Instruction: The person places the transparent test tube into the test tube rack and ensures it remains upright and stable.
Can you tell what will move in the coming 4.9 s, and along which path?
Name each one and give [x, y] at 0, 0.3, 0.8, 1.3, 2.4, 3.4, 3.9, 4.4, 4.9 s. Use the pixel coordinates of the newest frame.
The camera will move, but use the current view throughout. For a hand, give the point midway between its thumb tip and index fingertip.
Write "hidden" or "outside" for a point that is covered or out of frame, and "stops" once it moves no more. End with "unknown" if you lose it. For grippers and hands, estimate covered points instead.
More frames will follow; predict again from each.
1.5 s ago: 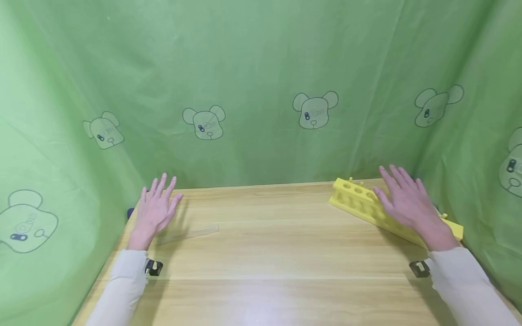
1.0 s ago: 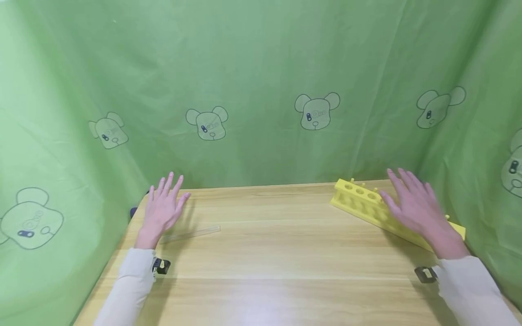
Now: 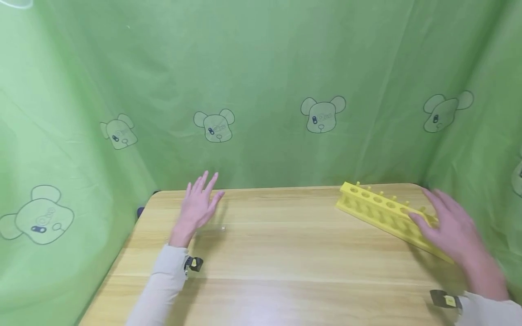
left hand: [233, 182] [245, 182] [262, 184] [280, 184] [312, 185] [337, 185] [348, 186] [359, 190] [368, 193]
right hand: [427, 199] [432, 203] [439, 211] [439, 218] [443, 223] stops

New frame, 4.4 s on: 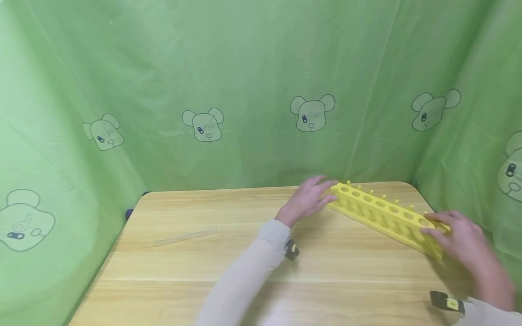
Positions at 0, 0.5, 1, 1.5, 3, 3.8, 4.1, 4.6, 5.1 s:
yellow test tube rack: [387, 217] [387, 217] [387, 217] [387, 217] [382, 218] [371, 216] [368, 214] [364, 213] [361, 213]
left hand: [349, 189] [358, 192] [366, 194] [369, 194] [364, 193] [354, 192] [351, 191] [347, 190] [343, 190]
right hand: [432, 220] [433, 220] [434, 220] [434, 220] [428, 219] [415, 216] [412, 215] [406, 214] [402, 213]

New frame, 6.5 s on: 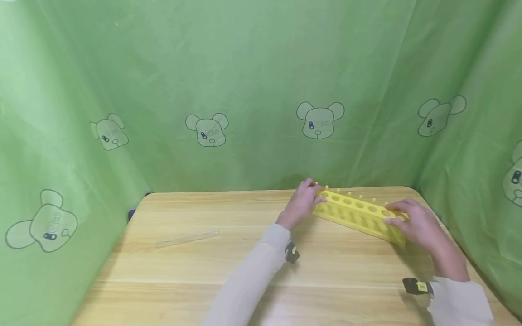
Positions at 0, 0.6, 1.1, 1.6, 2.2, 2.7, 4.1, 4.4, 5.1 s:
yellow test tube rack: [356, 215] [351, 212] [347, 211] [344, 211] [339, 210] [335, 210] [321, 210] [319, 210] [313, 210]
left hand: [338, 193] [334, 194] [330, 194] [326, 194] [322, 194] [319, 195] [306, 197] [304, 197] [298, 198]
right hand: [396, 212] [390, 211] [386, 209] [383, 208] [378, 207] [374, 205] [362, 204] [358, 203] [353, 202]

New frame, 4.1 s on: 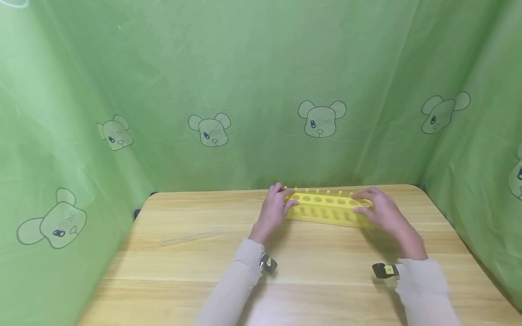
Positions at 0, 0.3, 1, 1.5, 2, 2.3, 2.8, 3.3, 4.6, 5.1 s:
yellow test tube rack: [324, 208] [321, 209] [316, 208] [310, 209] [304, 210] [301, 210] [295, 211] [291, 212] [285, 211] [285, 212]
left hand: [309, 195] [306, 196] [301, 197] [296, 198] [290, 199] [287, 200] [281, 202] [278, 203] [273, 202] [271, 201]
right hand: [364, 202] [361, 202] [356, 201] [351, 201] [345, 201] [341, 201] [335, 203] [331, 203] [326, 202] [326, 203]

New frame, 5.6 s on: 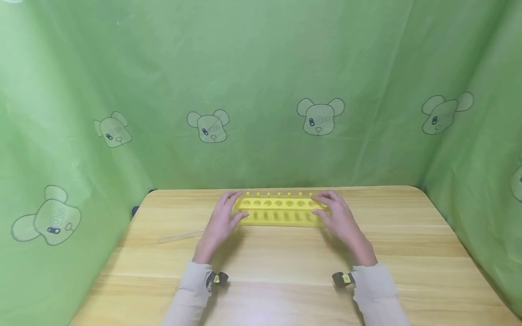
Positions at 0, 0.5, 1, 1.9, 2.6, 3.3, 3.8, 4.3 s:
left hand: [258, 201] [247, 204] [238, 214] [226, 226] [223, 231] [222, 230] [222, 225] [220, 216]

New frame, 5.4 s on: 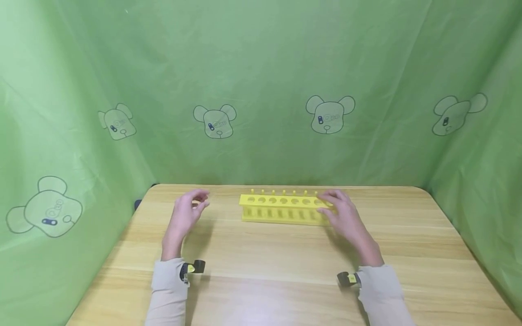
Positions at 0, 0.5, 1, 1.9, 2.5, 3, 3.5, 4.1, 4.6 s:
transparent test tube: [193, 216] [197, 212] [201, 208] [204, 206] [207, 202] [210, 200] [213, 197] [217, 193] [220, 190]
left hand: [223, 197] [223, 192] [225, 190] [225, 186] [224, 183] [225, 181] [228, 177] [230, 173] [232, 170]

